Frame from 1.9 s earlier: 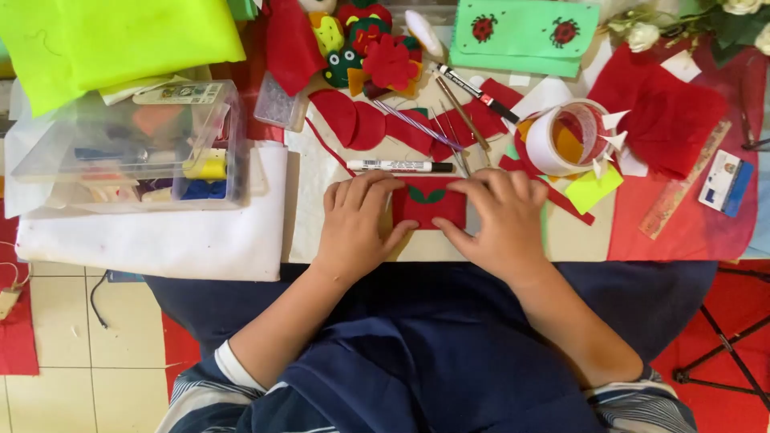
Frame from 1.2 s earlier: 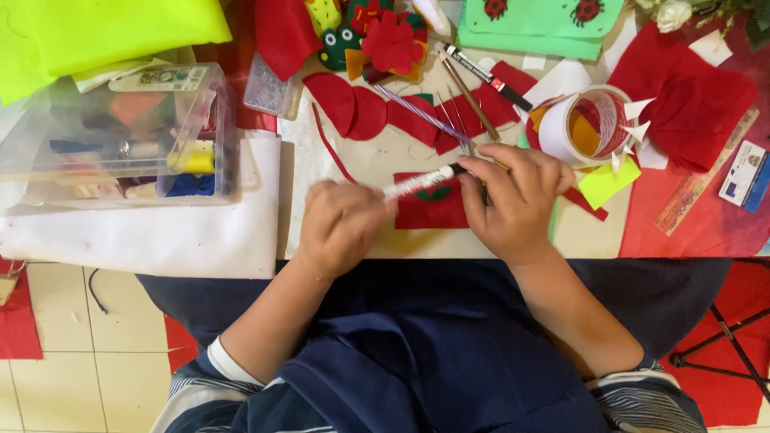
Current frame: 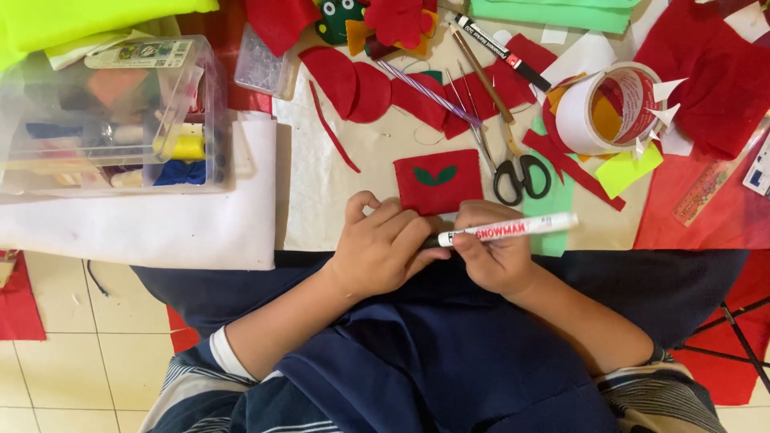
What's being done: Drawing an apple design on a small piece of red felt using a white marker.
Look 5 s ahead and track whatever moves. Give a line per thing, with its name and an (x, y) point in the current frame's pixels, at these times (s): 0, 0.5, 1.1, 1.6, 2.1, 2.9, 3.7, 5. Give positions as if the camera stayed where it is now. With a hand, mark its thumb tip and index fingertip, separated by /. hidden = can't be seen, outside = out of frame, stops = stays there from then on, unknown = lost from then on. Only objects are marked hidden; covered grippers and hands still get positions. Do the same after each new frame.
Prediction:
red felt rectangle with green leaves: (439, 183) (439, 183) (444, 183) (431, 176) (425, 178) stops
white permanent marker: (508, 229) (517, 273) (592, 225) (527, 210) (493, 203) (469, 220) (469, 217) (464, 223)
black marker cap: (431, 241) (421, 226) (410, 208) (399, 193) (391, 192) (386, 189) (382, 187) (380, 186)
left hand: (452, 253)/(435, 224) (437, 274)/(394, 308) (430, 209)/(408, 204) (421, 207)/(398, 190) (419, 216)/(391, 196) (415, 211)/(385, 201) stops
right hand: (449, 226)/(461, 252) (455, 283)/(454, 280) (531, 219)/(538, 195) (466, 210)/(472, 192) (436, 197)/(457, 185) (428, 204)/(432, 202) (430, 197)/(435, 195) (424, 207)/(430, 204)

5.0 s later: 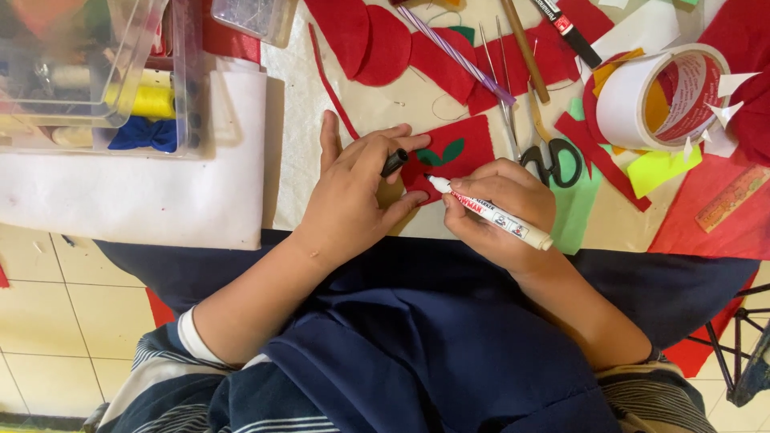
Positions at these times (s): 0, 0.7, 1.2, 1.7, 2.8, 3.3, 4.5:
white permanent marker: (490, 213) (495, 210) (503, 211) (503, 208) (519, 206) (489, 222) (480, 221)
left hand: (429, 191)/(398, 177) (427, 193)/(398, 177) (425, 191)/(398, 176) (416, 198)/(422, 144) (417, 199)/(421, 143) (414, 201)/(423, 141) (411, 199)/(421, 140)
right hand: (444, 191)/(453, 189) (452, 181)/(460, 180) (458, 178)/(468, 181) (462, 182)/(475, 177) (483, 176)/(498, 172) (447, 197)/(457, 189) (439, 203)/(445, 192)

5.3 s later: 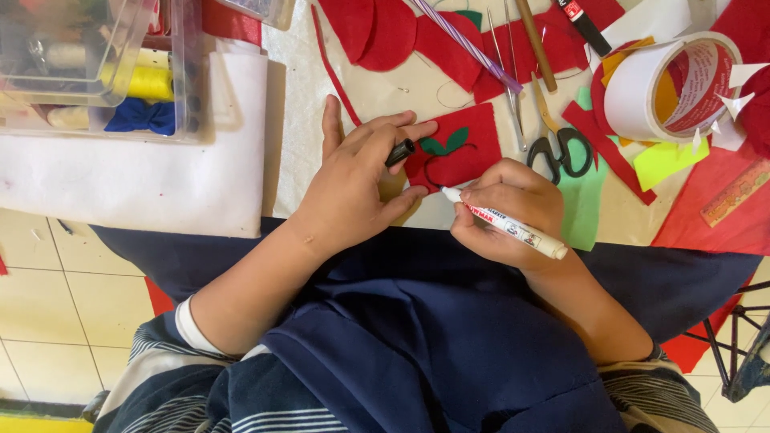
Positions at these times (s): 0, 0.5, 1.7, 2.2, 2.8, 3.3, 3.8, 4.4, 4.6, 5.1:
white permanent marker: (503, 223) (543, 202) (525, 217) (523, 225) (498, 237) (502, 235) (515, 236) (518, 231) (518, 231) (558, 198)
black marker cap: (399, 152) (423, 174) (423, 162) (422, 161) (421, 162) (422, 162) (422, 163) (423, 162) (421, 162) (410, 161)
left hand: (416, 194)/(429, 127) (432, 198)/(411, 179) (408, 185)/(444, 126) (408, 185)/(441, 132) (406, 185)/(439, 132) (408, 188)/(445, 128) (405, 187)/(445, 130) (406, 186)/(447, 124) (405, 186)/(445, 124) (412, 187)/(406, 163)
right hand: (457, 204)/(466, 194) (499, 174)/(518, 171) (486, 182)/(500, 187) (482, 193)/(496, 195) (459, 213)/(461, 206) (464, 205)/(467, 205) (474, 206)/(485, 205) (477, 198)/(489, 199) (477, 198)/(487, 199) (503, 185)/(528, 173)

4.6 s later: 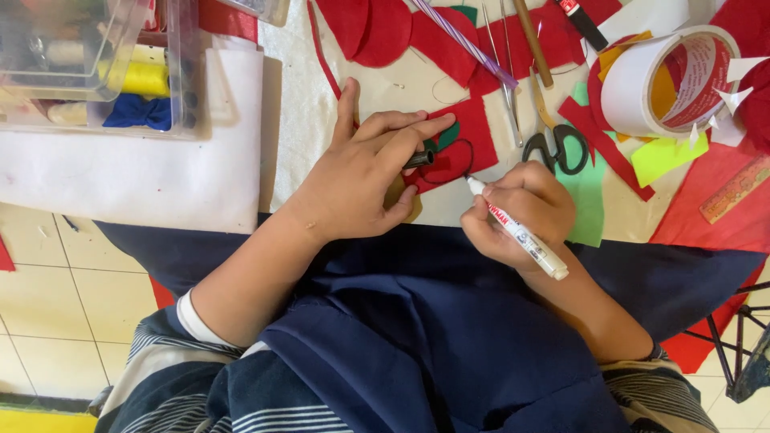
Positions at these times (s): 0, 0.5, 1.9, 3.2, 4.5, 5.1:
red felt rectangle with green leaves: (452, 146) (450, 161) stops
white permanent marker: (516, 227) (556, 194) (482, 215) stops
black marker cap: (419, 159) (407, 158) (394, 146) stops
left hand: (403, 183)/(442, 120) (410, 184)/(403, 160) (395, 176)/(414, 147) stops
right hand: (475, 195)/(485, 196) (500, 181)/(525, 169) (439, 194)/(448, 191) (441, 195)/(449, 192) (442, 185)/(455, 184) (440, 190)/(454, 185)

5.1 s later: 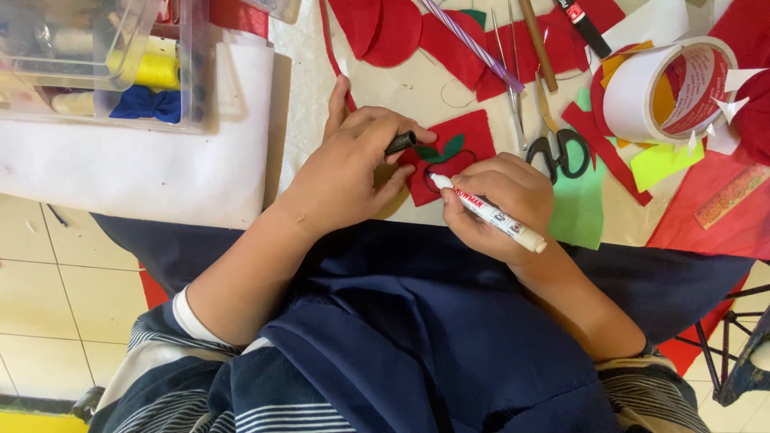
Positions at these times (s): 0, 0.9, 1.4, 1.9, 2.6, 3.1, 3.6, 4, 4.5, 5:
red felt rectangle with green leaves: (450, 158) (459, 145) stops
white permanent marker: (487, 212) (581, 167) (508, 174) (497, 183) (497, 190) (495, 190) (501, 193) (498, 193) (506, 194) (504, 194)
black marker cap: (401, 142) (401, 146) (391, 128) stops
left hand: (400, 172)/(419, 142) (413, 166)/(395, 149) (407, 174)/(411, 113) (409, 174)/(412, 123) (408, 174)/(412, 121) stops
right hand: (444, 188)/(459, 183) (544, 158)/(543, 156) (454, 161)/(471, 165) (443, 166)/(464, 170) (444, 170)/(466, 175) (445, 169)/(461, 175) (449, 170)/(467, 181) (447, 170)/(464, 177) (453, 170)/(471, 178) (452, 170)/(472, 177)

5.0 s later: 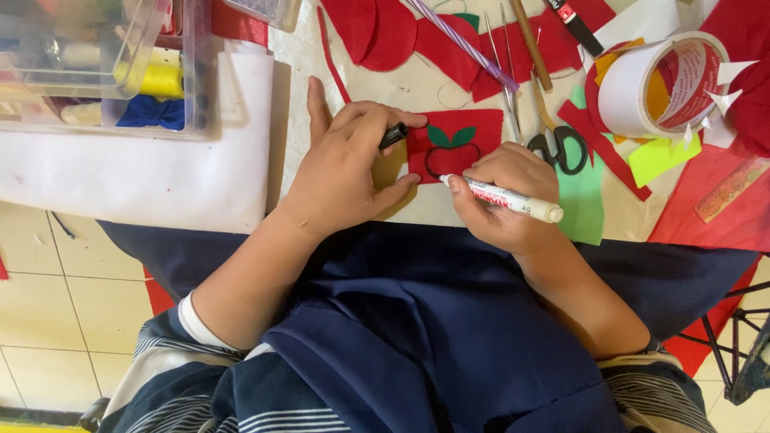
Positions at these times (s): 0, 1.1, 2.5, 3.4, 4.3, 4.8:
red felt rectangle with green leaves: (455, 147) (455, 145) (488, 182) outside outside outside
white permanent marker: (502, 197) (505, 199) (689, 199) outside outside outside
black marker cap: (392, 136) (392, 136) (353, 168) hidden hidden hidden
left hand: (409, 177)/(411, 122) (409, 179)/(415, 122) (440, 209)/(381, 141) outside outside outside
right hand: (450, 175)/(469, 181) (453, 181)/(469, 182) (554, 166)/(652, 141) outside outside outside

